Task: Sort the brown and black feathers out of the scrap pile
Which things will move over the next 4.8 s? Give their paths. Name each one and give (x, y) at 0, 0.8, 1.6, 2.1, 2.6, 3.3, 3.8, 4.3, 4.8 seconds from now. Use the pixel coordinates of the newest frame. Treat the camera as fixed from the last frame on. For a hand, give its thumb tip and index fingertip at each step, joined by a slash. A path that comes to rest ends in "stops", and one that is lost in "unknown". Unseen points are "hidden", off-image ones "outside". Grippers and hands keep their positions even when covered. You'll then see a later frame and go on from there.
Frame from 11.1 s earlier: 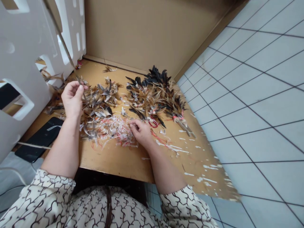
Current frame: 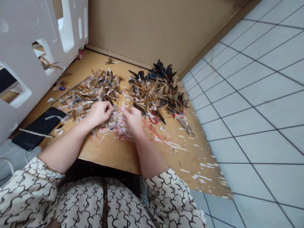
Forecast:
small bunch of brown feathers: (127, 108) (126, 110) (127, 110) (127, 107) (123, 105) (124, 105) (123, 105) (124, 104) (121, 105)
left hand: (110, 110)/(111, 112) (121, 113)/(117, 112) (121, 109)/(118, 109) (119, 111)/(118, 113) (118, 108)/(115, 110) (100, 101)/(100, 102) (106, 96)/(102, 96) (119, 110)/(116, 110) (117, 112)/(117, 116)

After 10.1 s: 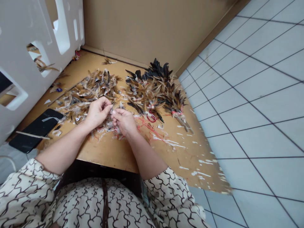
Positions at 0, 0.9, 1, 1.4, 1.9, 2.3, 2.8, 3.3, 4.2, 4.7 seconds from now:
small bunch of brown feathers: (114, 109) (120, 104) (120, 104) (120, 103) (121, 103) (123, 101) (117, 104) (117, 105) (115, 104) (114, 103)
white and brown feather: hidden hidden hidden (93, 100) (99, 99) (104, 108) (106, 108) (106, 104) (111, 101) (110, 100)
left hand: (112, 106)/(109, 107) (93, 100)/(96, 98) (91, 100)/(93, 97) (91, 99)/(92, 99) (99, 98)/(95, 96) (105, 107)/(102, 103) (107, 108)/(103, 104) (104, 98)/(100, 97) (121, 109)/(114, 110) (120, 110)/(112, 110)
right hand: (110, 110)/(113, 113) (117, 106)/(120, 111) (117, 107)/(120, 111) (117, 107)/(119, 111) (117, 106)/(120, 110) (120, 104)/(122, 109) (114, 106)/(117, 112) (115, 107)/(119, 112) (114, 107)/(117, 112) (113, 107)/(116, 112)

